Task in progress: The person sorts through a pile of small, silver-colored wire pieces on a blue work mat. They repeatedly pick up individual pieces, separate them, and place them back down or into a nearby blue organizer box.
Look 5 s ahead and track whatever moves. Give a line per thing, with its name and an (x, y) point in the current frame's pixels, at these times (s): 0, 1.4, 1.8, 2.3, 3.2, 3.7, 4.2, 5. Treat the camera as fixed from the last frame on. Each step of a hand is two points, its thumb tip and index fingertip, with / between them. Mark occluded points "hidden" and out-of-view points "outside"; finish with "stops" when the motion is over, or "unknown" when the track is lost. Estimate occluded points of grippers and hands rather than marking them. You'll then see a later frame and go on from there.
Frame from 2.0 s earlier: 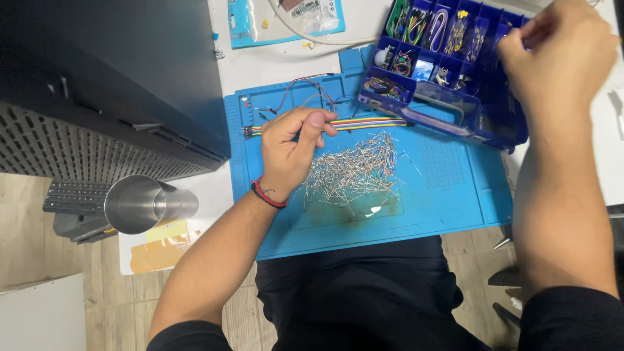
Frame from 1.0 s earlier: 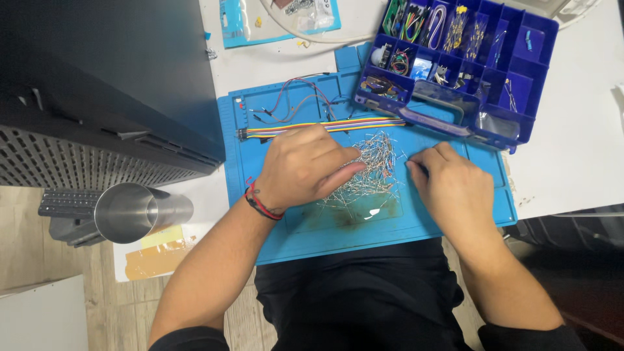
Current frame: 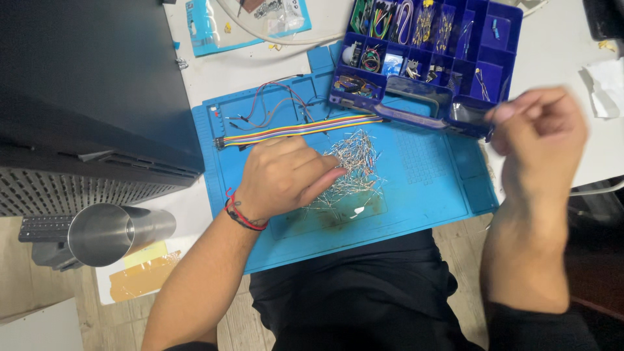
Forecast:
small resistor with wire leads: hidden hidden (326, 147) (332, 142) (334, 141) (332, 140) (331, 139) (368, 117)
left hand: (344, 170)/(335, 166) (292, 127)/(287, 92) (326, 159)/(317, 122) (331, 148)/(332, 138) (324, 142)/(324, 137) (326, 146)/(323, 137) (325, 143)/(327, 142) (329, 147)/(328, 126)
right hand: (501, 108)/(520, 105) (320, 184)/(311, 159) (328, 147)/(323, 143) (333, 137)/(336, 133) (341, 135)/(342, 133) (340, 135)/(340, 133) (336, 135)/(337, 134) (377, 108)/(386, 110)

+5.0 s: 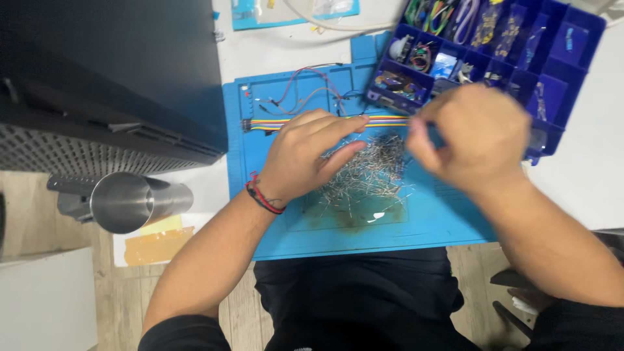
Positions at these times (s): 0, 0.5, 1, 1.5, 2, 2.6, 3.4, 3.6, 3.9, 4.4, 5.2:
small resistor with wire leads: hidden hidden (409, 186) (409, 186) (406, 188) (371, 128) (371, 139) (374, 140) (375, 136) (369, 137) (488, 78)
left hand: (362, 146)/(365, 123) (361, 148)/(365, 131) (356, 161)/(371, 147) (380, 161)/(384, 144) (382, 152)/(388, 150) (365, 140)/(369, 134) (368, 149)/(372, 145) (370, 149)/(372, 146) (367, 141)/(369, 136) (366, 143)/(369, 138) (369, 144)/(366, 130)
right hand: (421, 111)/(431, 115) (537, 29)/(548, 35) (435, 186)/(439, 194) (410, 194)/(413, 187) (412, 194)/(413, 192) (376, 133)/(374, 124) (376, 134)/(373, 139) (381, 132)/(377, 139) (408, 118)/(404, 106) (373, 134)/(370, 130) (514, 57)/(519, 65)

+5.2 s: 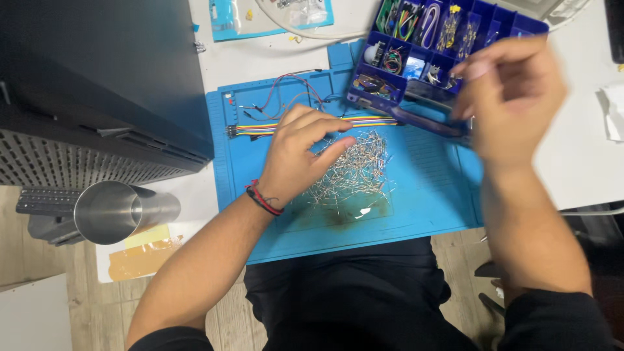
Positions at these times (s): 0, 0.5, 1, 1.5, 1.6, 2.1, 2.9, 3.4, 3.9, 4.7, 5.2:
small resistor with wire leads: hidden hidden hidden hidden (347, 131) (353, 136) (380, 117) hidden hidden hidden hidden
left hand: (353, 142)/(349, 129) (350, 137)/(348, 129) (343, 157)/(344, 140) (342, 137)/(338, 136) (343, 136)/(342, 134) (348, 139)/(348, 133) (350, 140)/(349, 129) (351, 143)/(346, 134) (346, 166)/(346, 141) (342, 137)/(344, 134) (350, 145)/(349, 128)
right hand: (475, 57)/(480, 64) (515, 4)/(524, 9) (364, 118)/(359, 108) (357, 146)/(351, 129) (354, 142)/(350, 127) (357, 131)/(353, 131) (385, 112)/(390, 117) (499, 22)/outside (431, 75)/(441, 50) (358, 133)/(354, 130) (359, 128)/(357, 127)

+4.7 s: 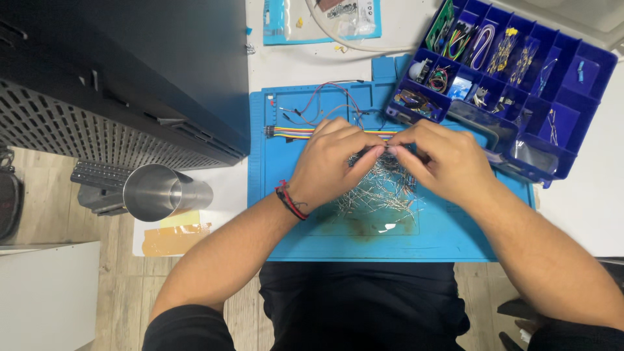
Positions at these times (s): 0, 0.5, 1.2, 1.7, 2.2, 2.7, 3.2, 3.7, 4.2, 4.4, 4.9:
small resistor with wire leads: (387, 145) (389, 144) (389, 150) (392, 149) (392, 153) (391, 157) (392, 154) (466, 102) hidden hidden hidden
left hand: (379, 149)/(381, 147) (386, 158)/(387, 142) (384, 154)/(389, 145) (383, 154)/(390, 151) (382, 156)/(389, 154) (385, 160)/(390, 157) (382, 156)/(389, 157) (365, 135)/(368, 128) (372, 143)/(376, 144) (370, 145)/(373, 146) (375, 149)/(382, 139)
right hand: (395, 148)/(392, 144) (398, 142)/(395, 142) (393, 146)/(393, 146) (395, 148)/(393, 148) (394, 151)/(394, 150) (391, 153)/(393, 156) (393, 153)/(397, 155) (493, 96)/(477, 100) (537, 60)/(565, 44) (536, 63)/(590, 51) (426, 168)/(462, 147)

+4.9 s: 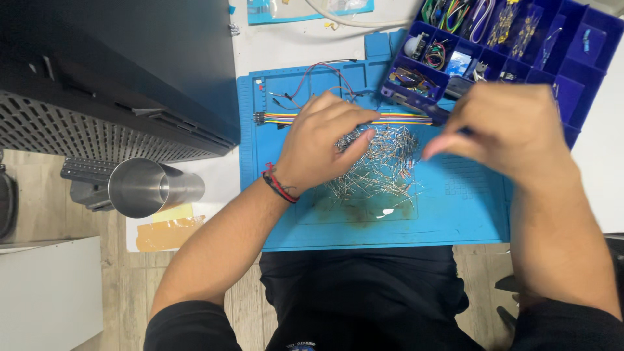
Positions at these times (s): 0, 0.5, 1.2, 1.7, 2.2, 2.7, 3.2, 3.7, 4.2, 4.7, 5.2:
left hand: (369, 132)/(376, 121) (365, 149)/(362, 144) (372, 143)/(371, 140) (375, 138)/(380, 137) (379, 141)/(383, 134) (381, 142)/(383, 137) (377, 137)/(377, 141) (380, 139)/(386, 136) stops
right hand: (423, 151)/(460, 127) (376, 160)/(390, 149) (382, 142)/(385, 139) (384, 132)/(383, 130) (388, 133)/(388, 132) (392, 134)/(391, 141) (389, 134)/(392, 136) (388, 133)/(390, 133) (393, 129)/(394, 130) (392, 131)/(393, 133) (393, 132)/(397, 135)

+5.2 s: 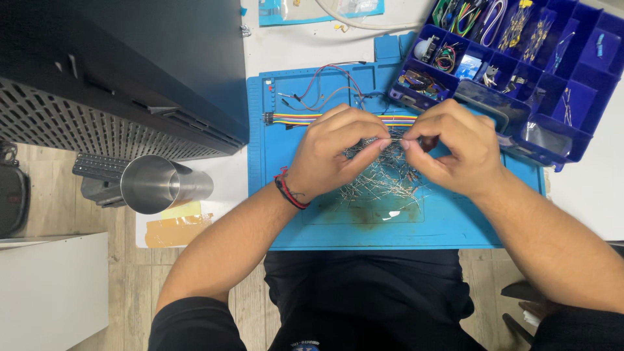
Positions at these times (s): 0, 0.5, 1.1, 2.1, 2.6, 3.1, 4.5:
small resistor with wire leads: (396, 139) (398, 141) (394, 138) (392, 145) (391, 142) (391, 142) (582, 24)
left hand: (387, 140)/(392, 138) (389, 144)/(393, 142) (385, 140)/(392, 136) (390, 146)/(398, 138) (390, 147)/(398, 137) (387, 144)/(394, 134) (380, 125)/(386, 117)
right hand: (403, 135)/(406, 138) (402, 137)/(409, 140) (401, 134)/(400, 124) (380, 155)/(386, 109) (381, 155)/(385, 109) (381, 155)/(387, 109) (547, 43)/outside

